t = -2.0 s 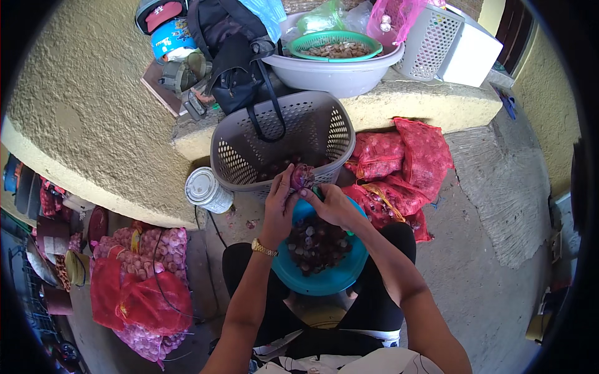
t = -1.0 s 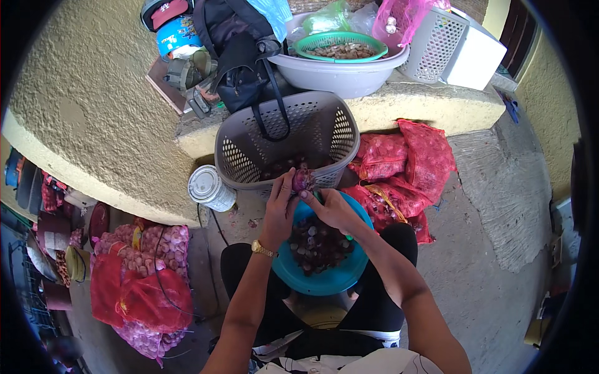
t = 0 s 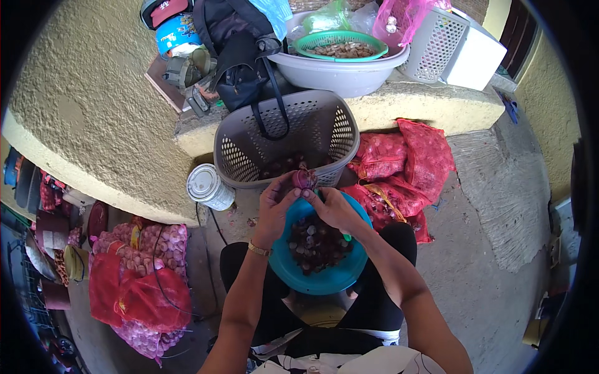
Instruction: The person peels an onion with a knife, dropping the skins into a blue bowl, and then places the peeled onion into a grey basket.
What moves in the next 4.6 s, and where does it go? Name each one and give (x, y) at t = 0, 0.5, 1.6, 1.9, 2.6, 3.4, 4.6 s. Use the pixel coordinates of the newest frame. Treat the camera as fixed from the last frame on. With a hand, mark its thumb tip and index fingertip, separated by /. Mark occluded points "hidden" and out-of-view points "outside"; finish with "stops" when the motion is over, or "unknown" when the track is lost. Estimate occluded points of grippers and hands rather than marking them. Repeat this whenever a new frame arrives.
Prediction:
green-handled knife: (321, 195) (321, 197) (346, 220) (343, 220) (344, 204) (379, 189) hidden
large red onion: (303, 180) (304, 181) (279, 174) (280, 178) (294, 198) hidden hidden
left hand: (298, 191)/(296, 171) (300, 191)/(297, 174) (263, 179)/(277, 164) (262, 179)/(279, 163) (291, 202)/(297, 184) (338, 219)/(339, 198) (337, 212)/(337, 193)
right hand: (303, 193)/(311, 206) (301, 194)/(313, 203) (324, 234)/(335, 222) (325, 232)/(336, 219) (334, 218)/(345, 205) (369, 196)/(373, 191) (403, 233)/(407, 221)

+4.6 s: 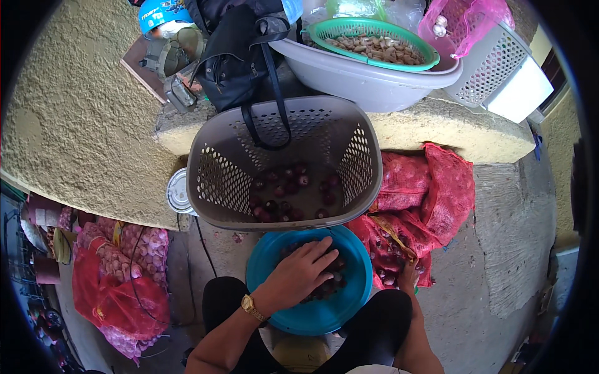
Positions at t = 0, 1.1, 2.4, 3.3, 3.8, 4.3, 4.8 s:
green-handled knife: hidden hidden (370, 274) (335, 271) (329, 278) (360, 277) (347, 270)
handful of small red onions: hidden (416, 272) (321, 264) (294, 259) (295, 266) (325, 257) (310, 260)
left hand: (332, 278)/(337, 253) (328, 287)/(334, 263) (319, 278)/(322, 240) (277, 250)/(291, 239) (274, 248)/(286, 237) (285, 258)/(281, 242) (303, 284)/(300, 254)
right hand: (404, 270)/(411, 257) (398, 277)/(412, 271) (329, 279)/(334, 253) (308, 265)/(304, 244) (294, 279)/(299, 251) (321, 276)/(330, 248) (309, 276)/(316, 256)

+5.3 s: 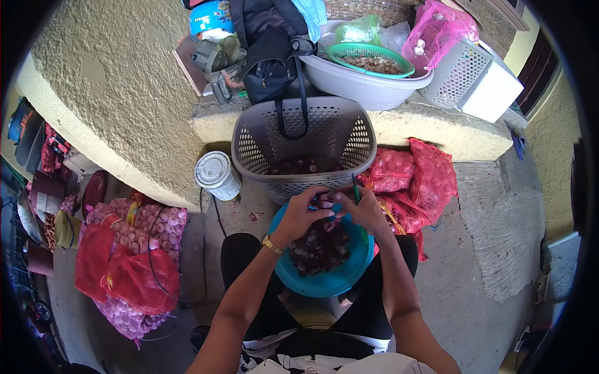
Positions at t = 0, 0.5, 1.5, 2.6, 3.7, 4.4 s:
green-handled knife: (357, 197) (346, 207) (346, 172) (349, 173) (348, 171) hidden
handful of small red onions: (325, 203) (324, 196) (324, 191) (328, 180) stops
left hand: (331, 214)/(330, 190) (332, 208)/(328, 186) (332, 204)/(328, 181) (340, 190)/(332, 170) (333, 188)/(326, 168) (330, 190)/(325, 171)
right hand: (337, 199)/(339, 196) (343, 191)/(338, 195) (342, 164)/(346, 162) (341, 166)/(345, 167) (342, 165)/(345, 165) (362, 183)/(356, 177)

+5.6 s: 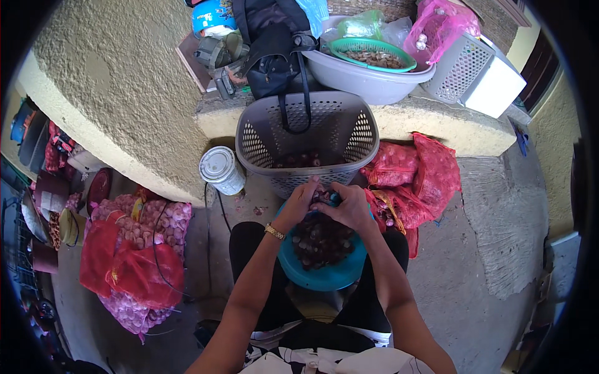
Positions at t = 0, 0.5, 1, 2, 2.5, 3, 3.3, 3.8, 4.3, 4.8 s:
green-handled knife: (335, 198) (338, 198) (342, 206) (336, 195) (339, 197) (344, 212) (351, 198) (350, 200) (336, 193) (327, 194)
handful of small red onions: (320, 196) (323, 197) (320, 209) (323, 187) (319, 183) (305, 175) (320, 180) (322, 188) (305, 181) (312, 182)
left hand: (314, 175)/(323, 196) (317, 177)/(321, 200) (319, 193)/(325, 204) (310, 179)/(324, 183) (308, 176)/(321, 172) (306, 177)/(307, 163) (317, 185)/(316, 169) (323, 192)/(326, 174) (307, 176)/(305, 171) (318, 186)/(309, 172)
right hand: (314, 207)/(333, 196) (316, 209)/(336, 193) (315, 221)/(327, 199) (320, 194)/(326, 189) (322, 194)/(326, 189) (331, 216)/(339, 204) (331, 190)/(333, 177) (333, 188)/(331, 184) (332, 192)/(335, 196) (323, 199)/(330, 198)

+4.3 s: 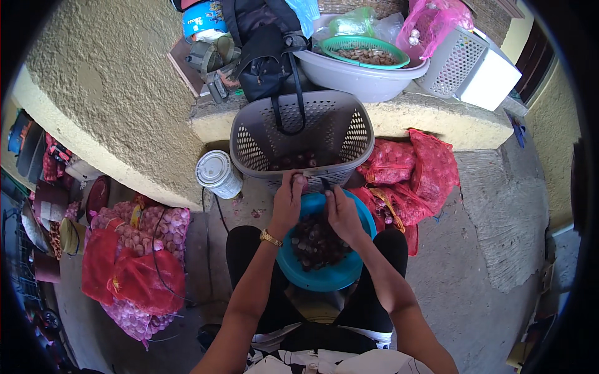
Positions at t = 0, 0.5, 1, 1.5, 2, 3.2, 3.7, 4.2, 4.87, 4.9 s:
green-handled knife: (330, 194) (321, 195) (317, 199) (334, 200) (338, 202) (343, 189) (348, 194) (339, 199) (328, 197) (326, 197)
handful of small red onions: (299, 183) (305, 184) (305, 186) (300, 186) (291, 179) (316, 183) (295, 177) (297, 184) (305, 186) (305, 186)
left hand: (300, 178)/(299, 173) (312, 187)/(302, 174) (308, 188)/(302, 176) (301, 184)/(299, 176) (288, 172)/(294, 169) (314, 186)/(315, 170) (290, 173)/(297, 161) (284, 170)/(302, 168) (289, 173)/(313, 182) (290, 174)/(313, 182)
right hand: (326, 193)/(329, 197) (318, 200)/(324, 199) (316, 203)/(322, 201) (322, 195)/(322, 194) (323, 206)/(326, 202) (329, 181)/(328, 177) (329, 192)/(332, 190) (336, 183)/(327, 189) (320, 194)/(321, 168) (319, 195)/(320, 168)

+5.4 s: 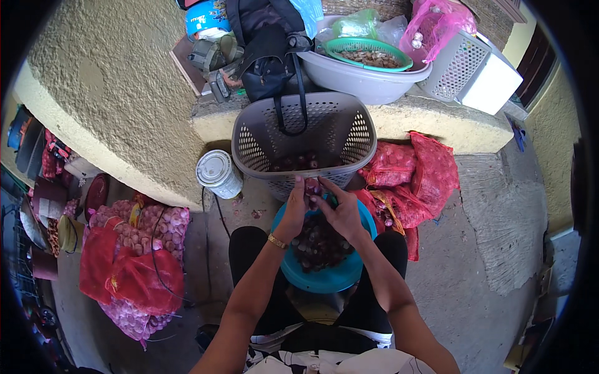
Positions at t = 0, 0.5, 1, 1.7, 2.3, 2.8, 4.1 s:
green-handled knife: (330, 198) (334, 196) (337, 195) (348, 186) (345, 199) (343, 201) (347, 198)
left hand: (297, 176)/(319, 188) (302, 178)/(317, 186) (306, 181)/(313, 183) (301, 177)/(315, 180) (294, 175)/(308, 174) (304, 180)/(313, 171) (317, 183)/(325, 170)
right hand: (316, 201)/(322, 175) (323, 195)/(324, 183) (324, 190)/(324, 186) (335, 182)/(337, 182) (327, 199)/(330, 192) (324, 196)/(323, 181) (330, 190)/(328, 179)

